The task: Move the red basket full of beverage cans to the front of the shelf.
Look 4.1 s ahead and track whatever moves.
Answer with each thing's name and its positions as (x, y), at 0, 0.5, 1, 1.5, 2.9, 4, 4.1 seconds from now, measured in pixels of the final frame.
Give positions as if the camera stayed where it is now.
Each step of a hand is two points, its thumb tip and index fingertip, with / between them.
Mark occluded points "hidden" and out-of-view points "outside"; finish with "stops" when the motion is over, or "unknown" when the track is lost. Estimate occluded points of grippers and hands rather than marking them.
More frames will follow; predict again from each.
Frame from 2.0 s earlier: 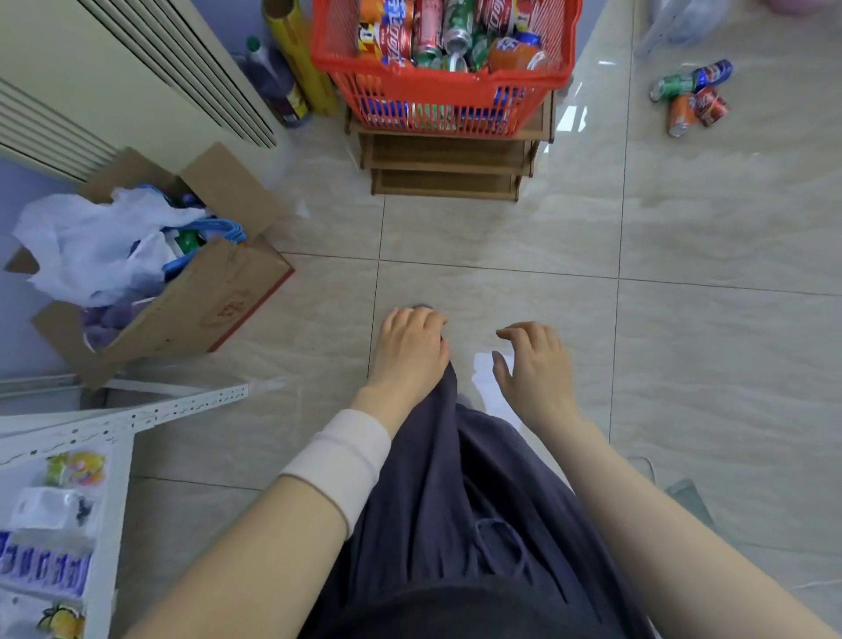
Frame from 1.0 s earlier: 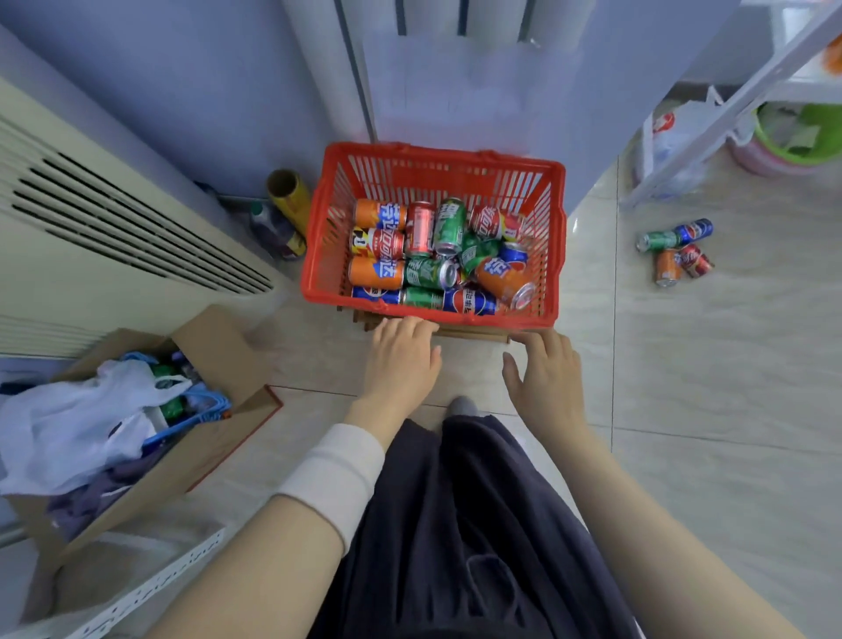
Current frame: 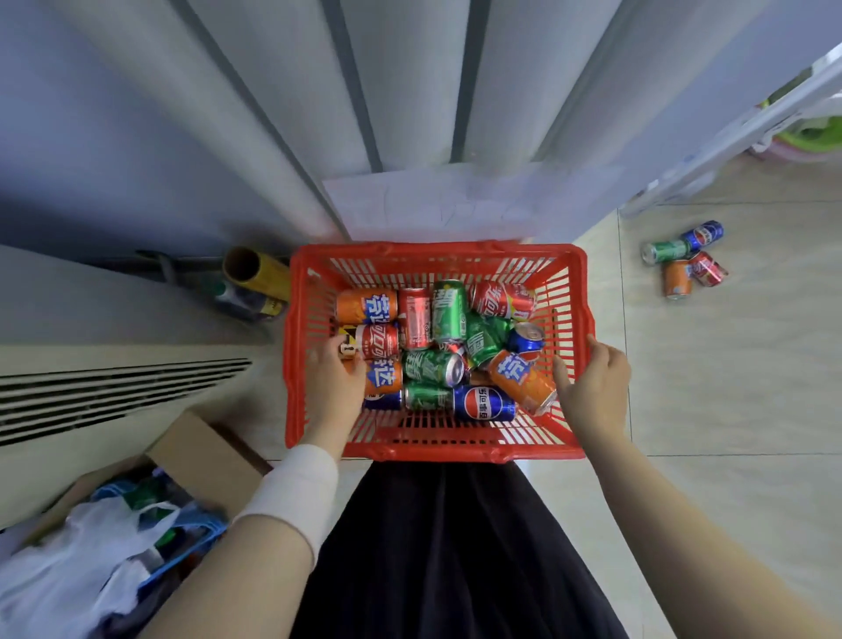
red plastic basket: (438, 350) (437, 358) (442, 361) (450, 367) (612, 442) (826, 380) outside
left hand: (357, 350)/(345, 332) (302, 336)/(299, 342) (314, 325)/(311, 338) (318, 324)/(313, 343) (688, 330)/(650, 353) outside outside
right hand: (556, 357)/(592, 338) (573, 325)/(577, 342) (566, 319)/(574, 335) (577, 334)/(588, 347) outside outside outside

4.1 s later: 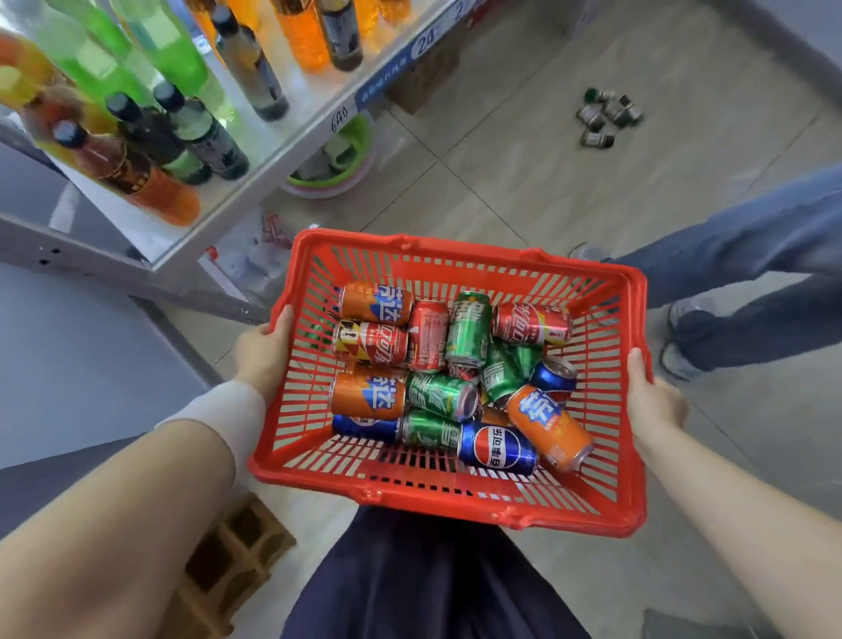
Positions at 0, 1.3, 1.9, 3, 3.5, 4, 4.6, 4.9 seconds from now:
red plastic basket: (454, 379) (493, 196) (440, 225) (414, 213) (423, 199) stops
orange Fanta can: (368, 394) (368, 394) (368, 394) (368, 394) (368, 394) (368, 394) (368, 394) (408, 242)
orange Fanta can: (550, 428) (550, 428) (550, 428) (550, 428) (550, 428) (550, 428) (550, 428) (463, 191)
left hand: (291, 301)/(300, 331) (351, 217)/(366, 238) (352, 259)/(360, 278) (337, 254)/(343, 265) (346, 239)/(357, 249) (347, 239)/(354, 253) (385, 245)/(355, 249) (413, 250)/(395, 236)
right hand: (639, 346)/(619, 376) (584, 101)/(592, 145) (488, 146)/(498, 168) (450, 139)/(458, 153) (462, 130)/(471, 146) (464, 132)/(470, 148) (456, 164)/(463, 140) (462, 203)/(465, 176)

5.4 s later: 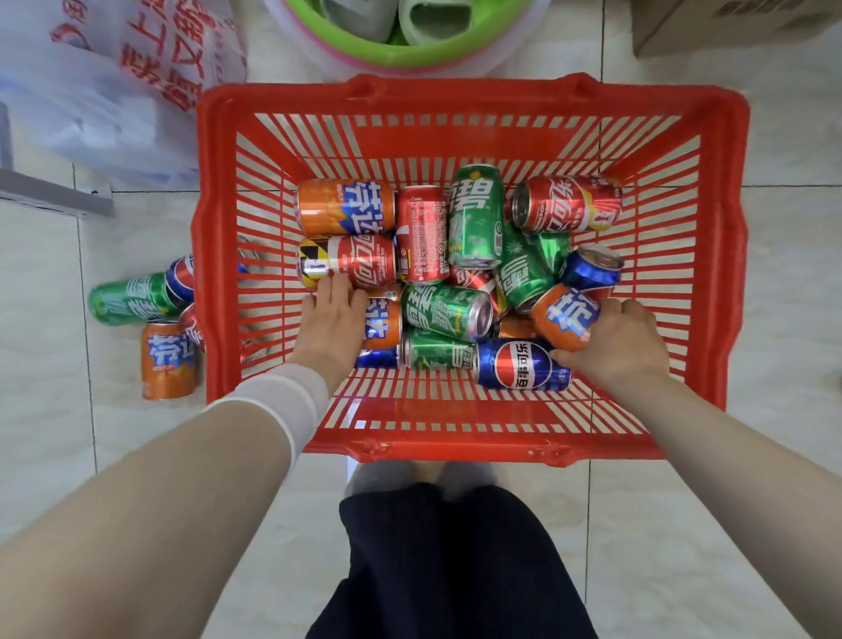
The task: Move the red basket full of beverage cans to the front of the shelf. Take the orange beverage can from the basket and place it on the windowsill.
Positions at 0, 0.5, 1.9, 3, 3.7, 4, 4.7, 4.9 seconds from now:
left hand: (352, 330)/(358, 290) (377, 364)/(345, 304) unknown

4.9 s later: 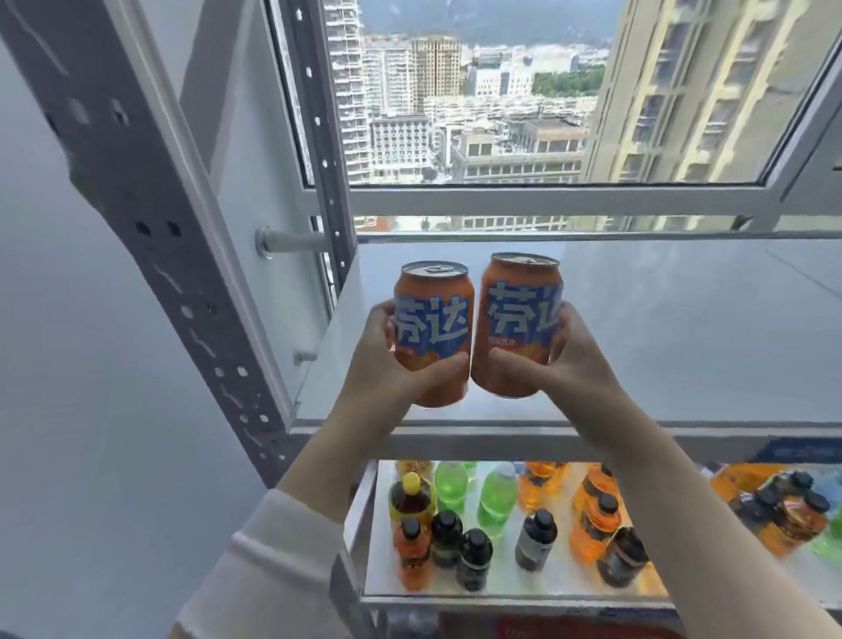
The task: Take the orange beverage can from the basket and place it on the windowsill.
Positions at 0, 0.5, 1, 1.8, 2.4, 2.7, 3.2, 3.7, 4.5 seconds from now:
orange Fanta can: (433, 332) (418, 266) (407, 258) stops
orange Fanta can: (517, 324) (479, 264) (466, 257) (462, 257) stops
left hand: (467, 362)/(421, 304) (450, 272)/(411, 232) (437, 264)/(405, 229) (435, 267)/(407, 227) (434, 277)/(407, 238) (433, 278)/(406, 244) stops
right hand: (487, 358)/(513, 310) (461, 278)/(488, 230) (451, 267)/(478, 228) (447, 269)/(473, 227) (449, 271)/(474, 226) (452, 273)/(474, 234) stops

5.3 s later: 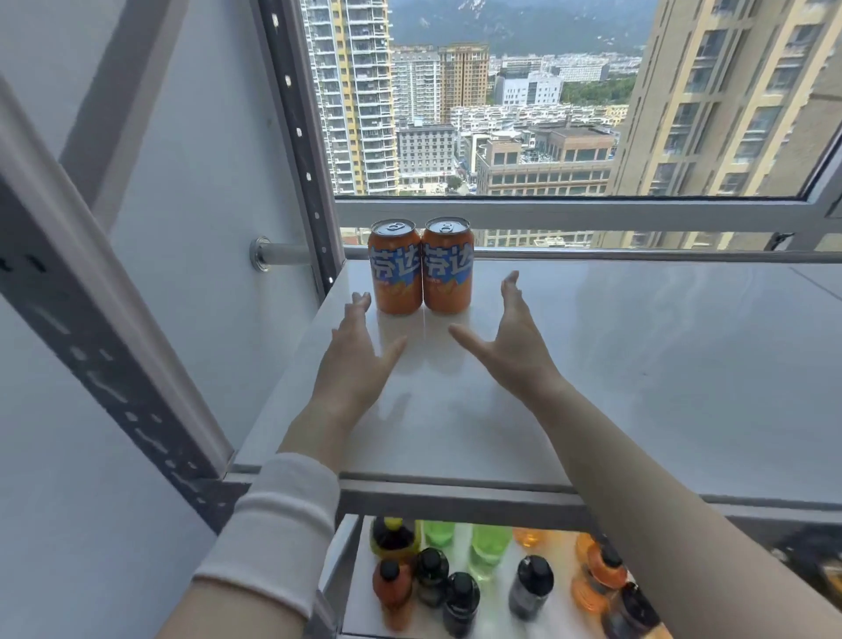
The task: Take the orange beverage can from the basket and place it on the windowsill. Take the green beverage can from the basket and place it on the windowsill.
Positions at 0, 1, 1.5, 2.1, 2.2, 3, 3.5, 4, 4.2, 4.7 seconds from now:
left hand: (403, 335)/(362, 287) outside outside outside outside outside outside outside outside outside
right hand: (447, 326)/(513, 271) outside outside outside outside outside outside outside outside outside

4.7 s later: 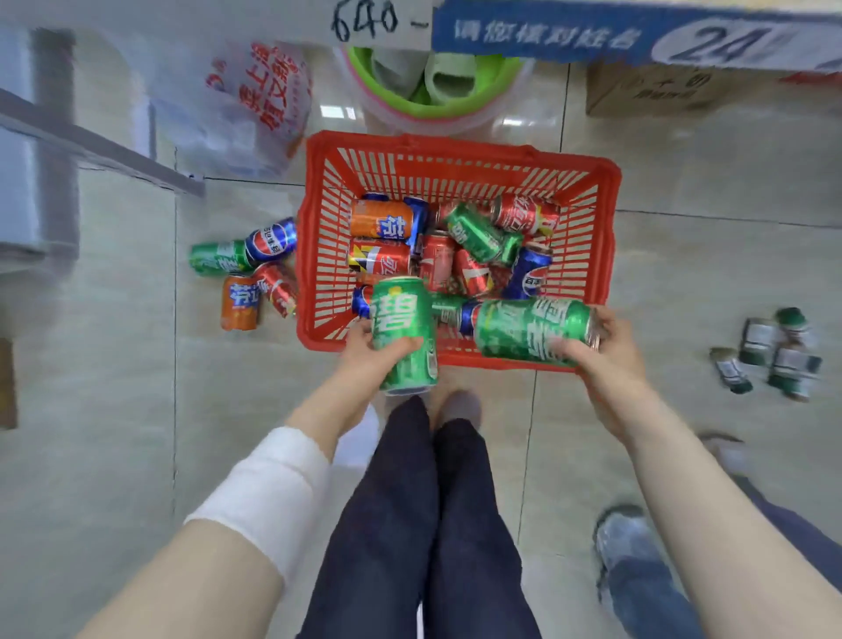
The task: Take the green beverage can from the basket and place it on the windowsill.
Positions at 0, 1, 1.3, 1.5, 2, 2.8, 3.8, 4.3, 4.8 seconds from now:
green Sprite can: (404, 335) outside hidden hidden hidden hidden hidden hidden hidden

